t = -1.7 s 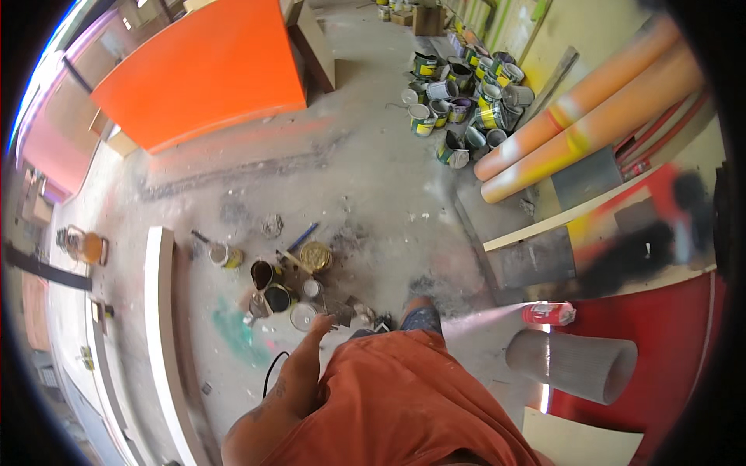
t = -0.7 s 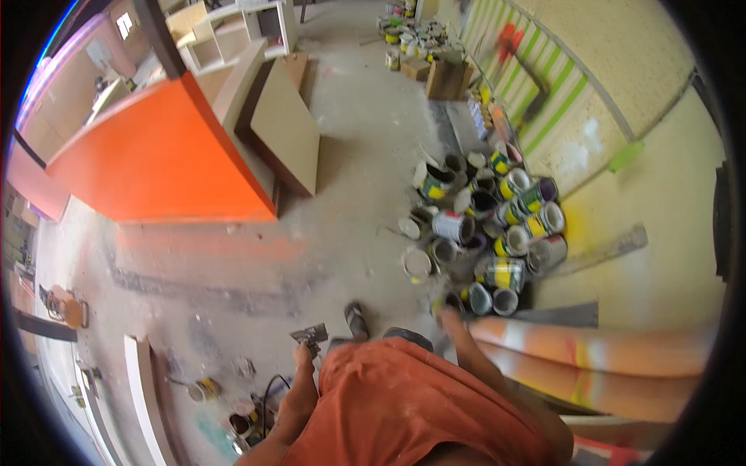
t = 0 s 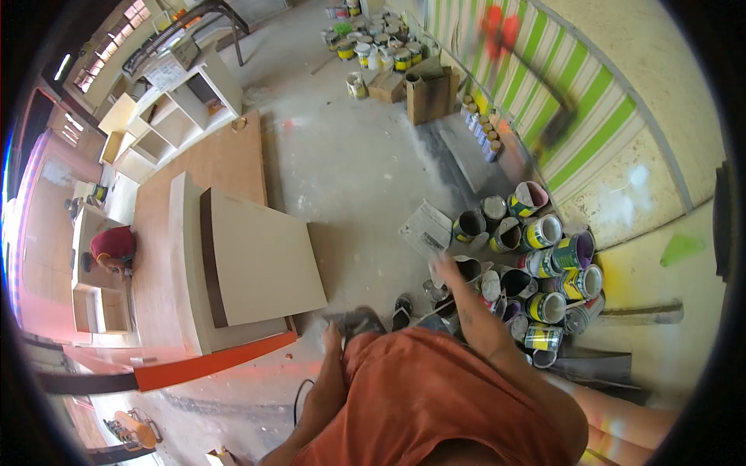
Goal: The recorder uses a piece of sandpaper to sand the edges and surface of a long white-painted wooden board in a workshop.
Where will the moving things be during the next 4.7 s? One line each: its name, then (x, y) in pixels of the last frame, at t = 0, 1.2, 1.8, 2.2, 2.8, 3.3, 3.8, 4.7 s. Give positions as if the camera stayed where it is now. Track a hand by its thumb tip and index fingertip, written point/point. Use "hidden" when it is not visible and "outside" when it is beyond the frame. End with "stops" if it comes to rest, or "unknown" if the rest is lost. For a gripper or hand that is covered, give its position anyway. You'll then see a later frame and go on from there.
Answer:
sheet of sandpaper, black with tan backing: hidden hidden (425, 93) (425, 52) (439, 21) (444, 20) (404, 146) (328, 207)
wide metal putty scraper: (342, 323) (357, 90) (374, 64) (378, 64) (406, 71) (402, 80) (416, 109) (444, 185)
left hand: (334, 321)/(338, 328) (353, 90)/(352, 97) (372, 60)/(367, 65) (377, 62)/(374, 65) (404, 68)/(400, 71) (404, 78)/(400, 80) (417, 80)/(410, 81) (447, 188)/(442, 182)
right hand: (430, 263)/(432, 266) (415, 92)/(416, 98) (415, 95)/(417, 97) (427, 55)/(428, 56) (437, 22)/(440, 24) (437, 23)/(441, 25) (398, 145)/(399, 154) (319, 212)/(317, 218)

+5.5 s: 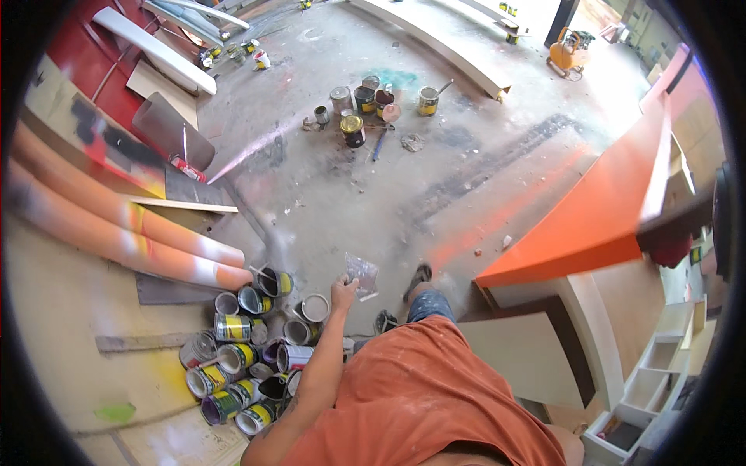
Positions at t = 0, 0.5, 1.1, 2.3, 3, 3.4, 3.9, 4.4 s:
sheet of sandpaper, black with tan backing: (474, 276) (462, 173) (468, 121) (430, 44) (488, 38) (492, 41) (509, 25) (509, 20)
wide metal putty scraper: (361, 274) (362, 155) (344, 98) hidden hidden hidden hidden hidden
left hand: (356, 281)/(351, 286) (356, 163)/(348, 166) (347, 99)/(344, 103) (435, 39)/(435, 48) (484, 34)/(493, 45) (485, 36)/(480, 37) (506, 26)/(505, 29) (503, 16)/(503, 18)
right hand: (478, 367)/(484, 362) (470, 167)/(474, 163) (470, 115)/(472, 116) (439, 36)/(438, 38) (499, 31)/(498, 32) (506, 43)/(507, 44) (515, 23)/(517, 22) (524, 17)/(523, 18)

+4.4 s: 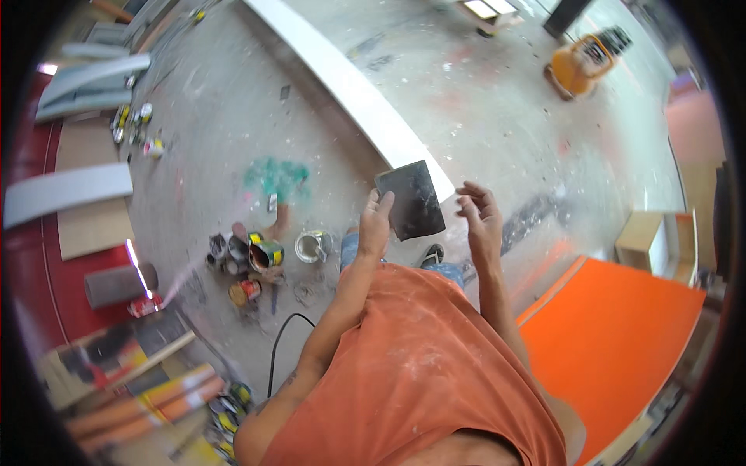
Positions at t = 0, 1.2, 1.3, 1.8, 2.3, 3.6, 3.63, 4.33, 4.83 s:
sheet of sandpaper, black with tan backing: (410, 200) (202, 60) (194, 48) (188, 21) (181, 1) outside outside outside outside
left hand: (389, 193)/(394, 187) (196, 62)/(197, 64) (188, 51)/(188, 54) (183, 25)/(183, 27) (176, 4)/(178, 0) outside outside outside outside
right hand: (462, 200)/(462, 184) (201, 50)/(206, 50) (194, 36)/(197, 37) (188, 15)/(192, 14) outside outside outside outside outside

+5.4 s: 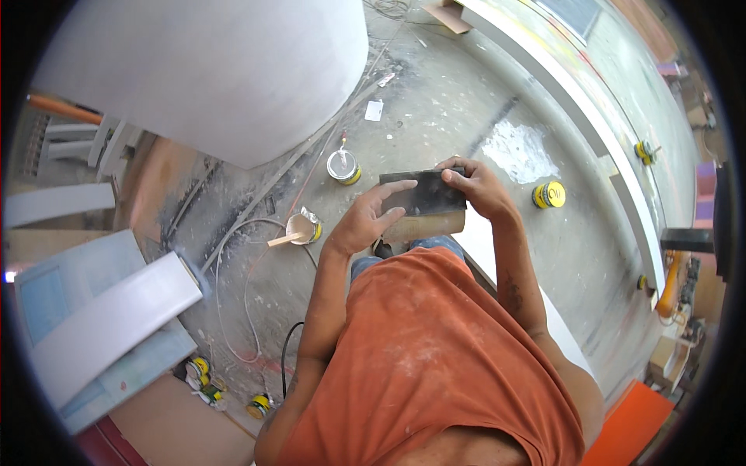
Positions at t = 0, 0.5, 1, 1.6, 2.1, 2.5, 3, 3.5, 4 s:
sheet of sandpaper, black with tan backing: (423, 204) (472, 169) (489, 147) (467, 122) (493, 125) (493, 141) (494, 143) (489, 144) (487, 142)
left hand: (403, 214)/(413, 186) (455, 161)/(460, 131) (476, 130)/(471, 132) (460, 103)/(463, 119) (463, 122)/(465, 117) (482, 144)/(476, 146) (485, 150)/(479, 147) (479, 148)/(475, 144) (478, 144)/(471, 143)
right hand: (440, 173)/(436, 180) (483, 147)/(479, 151) (513, 142)/(504, 146) (514, 120)/(512, 107) (501, 141)/(495, 131) (506, 159)/(500, 143) (507, 165)/(502, 151) (505, 165)/(499, 153) (507, 151)/(494, 154)

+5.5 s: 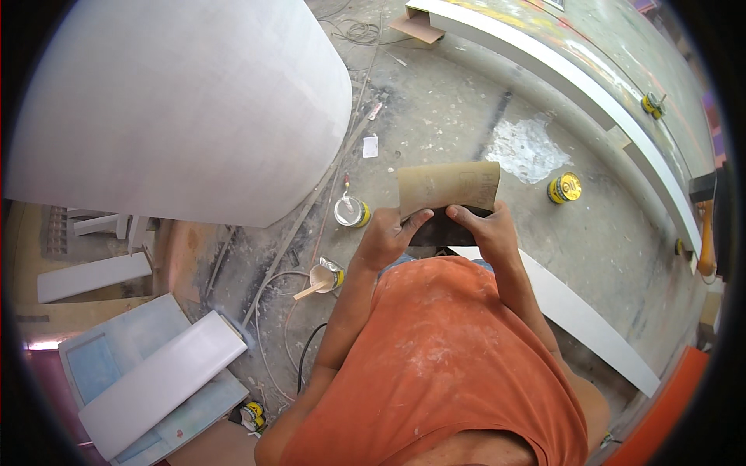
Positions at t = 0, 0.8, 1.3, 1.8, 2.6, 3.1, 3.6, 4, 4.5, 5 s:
sheet of sandpaper, black with tan backing: (448, 202) (468, 180) (466, 173) (457, 173) (451, 173) (450, 169) (447, 167) (452, 171) (439, 174) (436, 185)
left hand: (428, 214)/(429, 201) (428, 215)/(433, 226) (421, 208)/(429, 224) (428, 207)/(433, 223) (440, 215)/(442, 217) (448, 215)/(450, 228) (456, 219)/(460, 235) (457, 212)/(461, 239) (463, 223)/(464, 231) (468, 235)/(470, 236)
right hand: (450, 208)/(449, 202) (471, 188)/(472, 181) (469, 183)/(470, 175) (461, 182)/(462, 175) (454, 182)/(453, 177) (458, 177)/(457, 176) (455, 181)/(455, 176) (458, 177)/(458, 170) (452, 180)/(452, 172) (445, 185)/(446, 175)

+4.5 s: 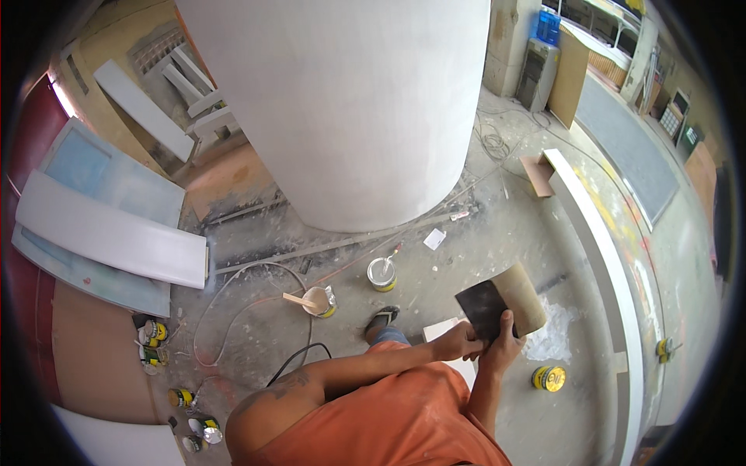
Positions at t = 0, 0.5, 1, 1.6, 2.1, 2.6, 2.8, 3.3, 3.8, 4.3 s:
sheet of sandpaper, black with tan backing: (499, 302) (490, 307) (473, 317) (523, 319) (493, 311) (486, 323) (484, 325) (470, 321) (466, 339) (452, 340)
left hand: (487, 346)/(482, 351) (482, 356)/(481, 358) (458, 316)/(463, 310) (512, 309)/(522, 304) (477, 295)/(486, 290) (441, 303)/(459, 310) (451, 310)/(464, 316) (459, 321)/(467, 306) (462, 323)/(456, 322) (453, 325)/(450, 322)
right hand: (508, 312)/(508, 307) (501, 312)/(503, 306) (478, 322)/(482, 315) (533, 328)/(534, 319) (523, 311)/(516, 306) (522, 337)/(506, 326) (524, 334)/(505, 327) (493, 335)/(492, 322) (489, 320)/(482, 324) (467, 336)/(462, 345)

